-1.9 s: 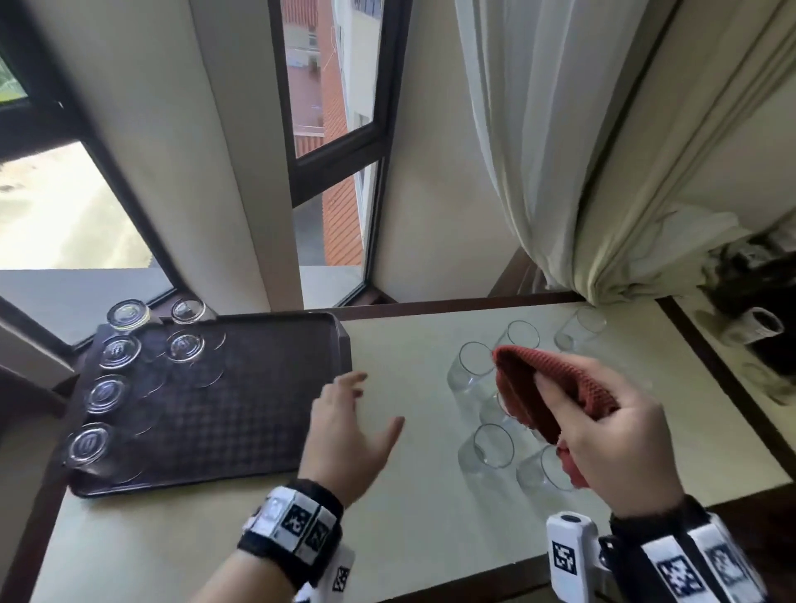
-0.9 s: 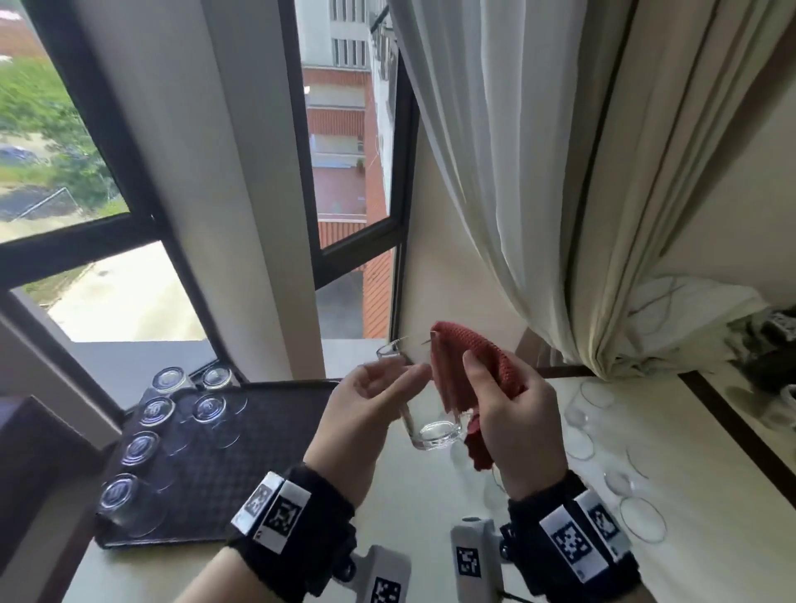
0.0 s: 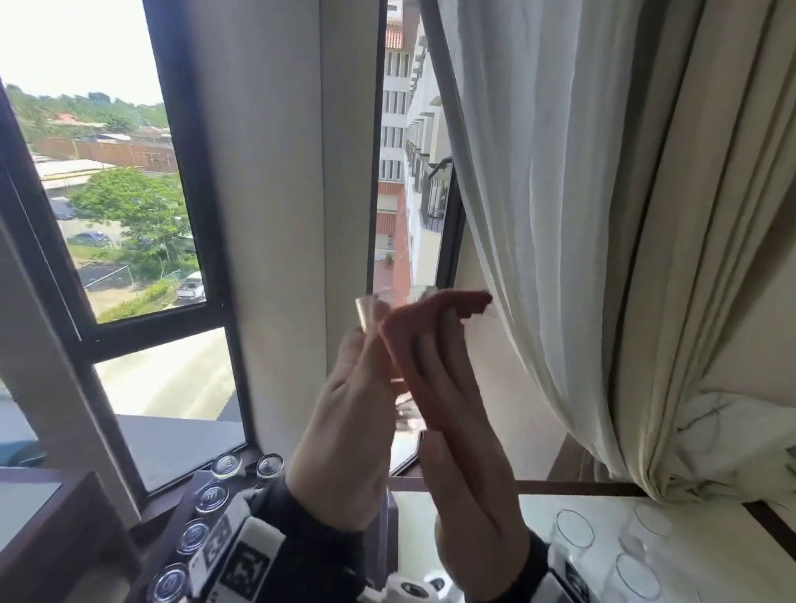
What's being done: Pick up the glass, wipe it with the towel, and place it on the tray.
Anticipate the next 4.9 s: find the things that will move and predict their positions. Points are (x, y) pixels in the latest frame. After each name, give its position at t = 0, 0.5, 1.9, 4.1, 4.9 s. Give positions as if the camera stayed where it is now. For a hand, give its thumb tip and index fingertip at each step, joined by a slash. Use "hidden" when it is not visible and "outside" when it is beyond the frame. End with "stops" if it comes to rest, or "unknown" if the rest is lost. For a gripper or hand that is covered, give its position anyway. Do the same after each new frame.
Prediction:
clear drinking glass: (397, 358) (383, 337) (447, 376) (410, 346) (440, 356)
red towel: (420, 354) (427, 347) (484, 354) (434, 378) (459, 383)
left hand: (385, 307)/(423, 322) (371, 285)/(411, 308) (426, 325)/(446, 349) (378, 284)/(457, 326) (422, 299)/(429, 338)
right hand: (425, 421)/(414, 339) (420, 412)/(415, 330) (489, 382)/(459, 320) (462, 402)/(412, 349) (439, 440)/(422, 391)

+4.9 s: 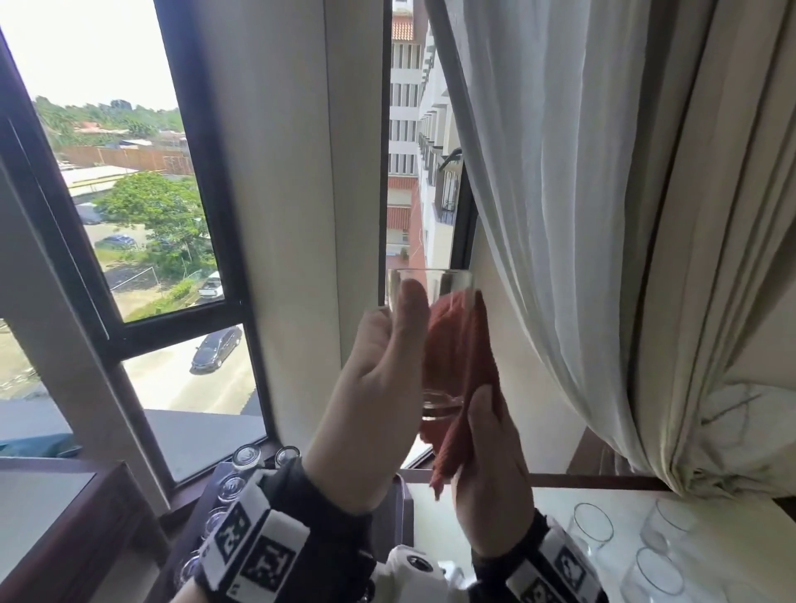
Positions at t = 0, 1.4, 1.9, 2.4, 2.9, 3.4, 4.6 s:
clear drinking glass: (432, 342) (421, 350) (413, 339) (401, 324) (417, 362) (396, 338) (380, 317)
red towel: (463, 373) (451, 354) (447, 361) (444, 370) (462, 331) (430, 322) (411, 359)
left hand: (420, 289)/(434, 329) (399, 285)/(432, 316) (415, 279)/(428, 316) (384, 254)/(445, 306) (403, 304)/(441, 332) (380, 280)/(406, 300) (361, 274)/(393, 285)
right hand: (440, 429)/(428, 382) (460, 382)/(445, 312) (460, 402)/(437, 315) (468, 404)/(436, 340) (467, 350)/(437, 306) (441, 346)/(427, 289) (385, 423)/(353, 384)

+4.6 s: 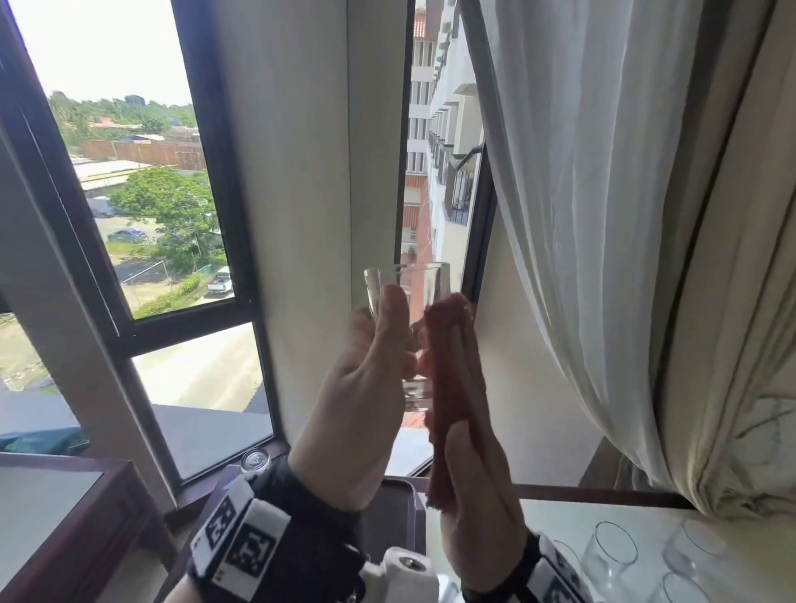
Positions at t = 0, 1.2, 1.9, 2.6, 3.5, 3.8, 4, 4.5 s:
clear drinking glass: (410, 333) (410, 335) (422, 367) (362, 309) (419, 362) (399, 350) (407, 363) (432, 370)
red towel: (448, 383) (449, 396) (467, 339) (405, 410) (464, 347) (441, 400) (452, 362) (483, 342)
left hand: (393, 287)/(422, 296) (457, 305)/(395, 312) (408, 316)/(418, 329) (369, 252)/(348, 287) (402, 318)/(419, 320) (365, 286)/(398, 312) (382, 303)/(415, 324) (438, 332)/(433, 341)
right hand: (419, 456)/(383, 410) (384, 486)/(403, 398) (439, 368)/(462, 297) (406, 440)/(373, 377) (442, 375)/(443, 315) (393, 522)/(372, 493) (464, 387)/(415, 333) (431, 420)/(447, 351)

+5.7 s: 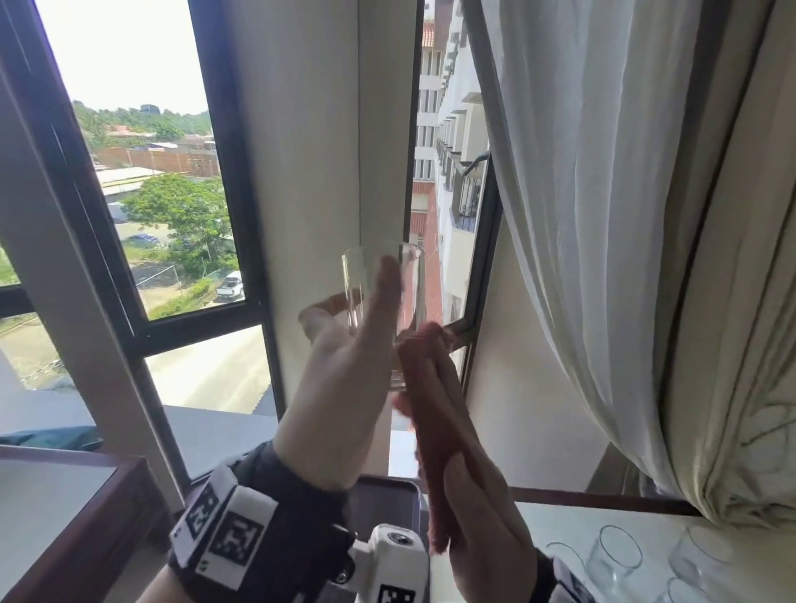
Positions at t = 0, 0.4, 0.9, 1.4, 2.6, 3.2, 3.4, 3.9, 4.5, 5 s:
clear drinking glass: (386, 315) (430, 355) (424, 355) (423, 360) (439, 332) (445, 339) (454, 363) (466, 364) (452, 346) (440, 314)
red towel: (429, 413) (476, 340) (460, 348) (464, 353) (492, 355) (512, 357) (512, 332) (510, 340) (504, 330) (483, 317)
left hand: (405, 263)/(390, 292) (418, 310)/(450, 322) (422, 313)/(430, 309) (410, 299)/(445, 326) (459, 385)/(419, 312) (461, 382)/(418, 311) (468, 417)/(442, 333) (480, 422)/(451, 336) (468, 400)/(426, 325) (457, 319)/(470, 344)
right hand: (416, 460)/(371, 409) (479, 372)/(461, 321) (462, 365)/(435, 310) (449, 405)/(436, 367) (522, 348)/(475, 345) (512, 362)/(477, 323) (543, 317)/(495, 302) (559, 302)/(503, 300) (560, 311)/(497, 316) (494, 365)/(487, 304)

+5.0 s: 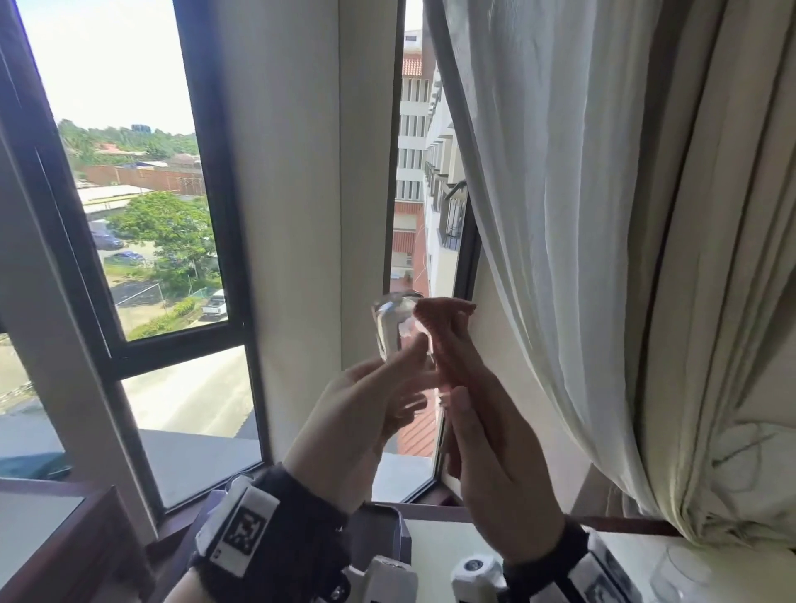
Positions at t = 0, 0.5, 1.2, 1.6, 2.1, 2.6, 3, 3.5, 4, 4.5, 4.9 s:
clear drinking glass: (408, 338) (393, 309) (406, 321) (409, 319) (422, 329) (420, 329) (417, 324) (405, 343) (420, 338) (434, 337) (418, 336)
red towel: (445, 342) (462, 350) (429, 354) (416, 363) (431, 361) (439, 363) (419, 364) (418, 371) (430, 373) (442, 355) (437, 358)
left hand: (422, 344)/(439, 367) (402, 302)/(442, 328) (417, 322)/(433, 356) (414, 335)/(429, 367) (430, 338)/(440, 357) (451, 336)/(443, 353) (425, 319)/(429, 339) (416, 330)/(420, 354) (415, 332)/(432, 334) (441, 315)/(435, 329) (424, 308)/(422, 339)
right hand: (457, 389)/(449, 330) (416, 409)/(412, 342) (405, 431)/(373, 364) (384, 424)/(378, 339) (447, 345)/(410, 342) (398, 427)/(393, 351) (388, 405)/(392, 337) (394, 423)/(385, 364) (441, 351)/(413, 357) (396, 410)/(393, 331) (397, 423)/(387, 349)

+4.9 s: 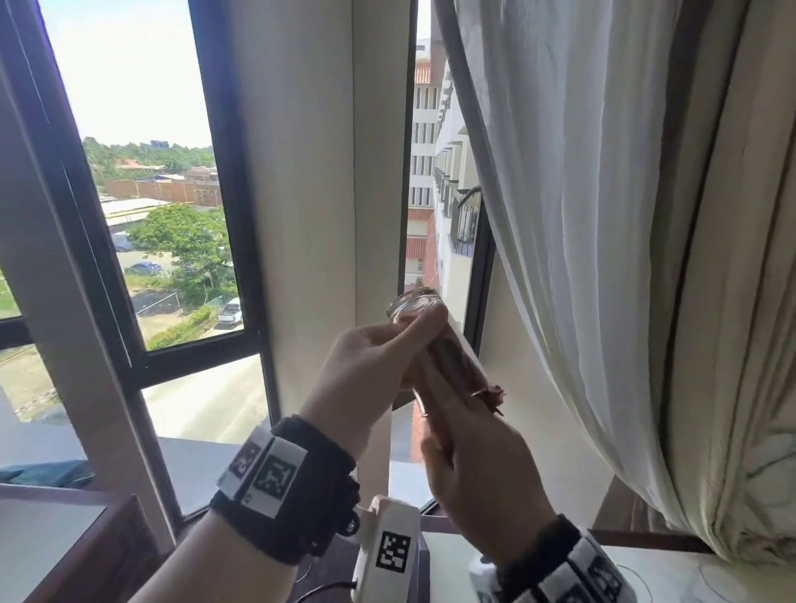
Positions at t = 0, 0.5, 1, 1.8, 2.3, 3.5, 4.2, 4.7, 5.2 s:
clear drinking glass: (438, 348) (443, 357) (451, 357) (431, 353) (406, 358) (278, 594) (276, 587) (281, 580) (303, 584)
red towel: (458, 370) (460, 376) (461, 391) (448, 383) (429, 382) (383, 558) outside outside outside
left hand: (445, 320)/(442, 350) (458, 329)/(447, 361) (429, 334)/(451, 361) (441, 337)/(440, 358) (422, 331)/(415, 364) (307, 601)/(275, 576) (296, 596)/(272, 573) (301, 591)/(273, 562) outside/(442, 580)
right hand: (418, 436)/(408, 362) (432, 442)/(417, 378) (474, 370)/(454, 361) (404, 433)/(406, 372) (398, 440)/(387, 375) (388, 568)/(371, 535) outside/(383, 600) outside outside

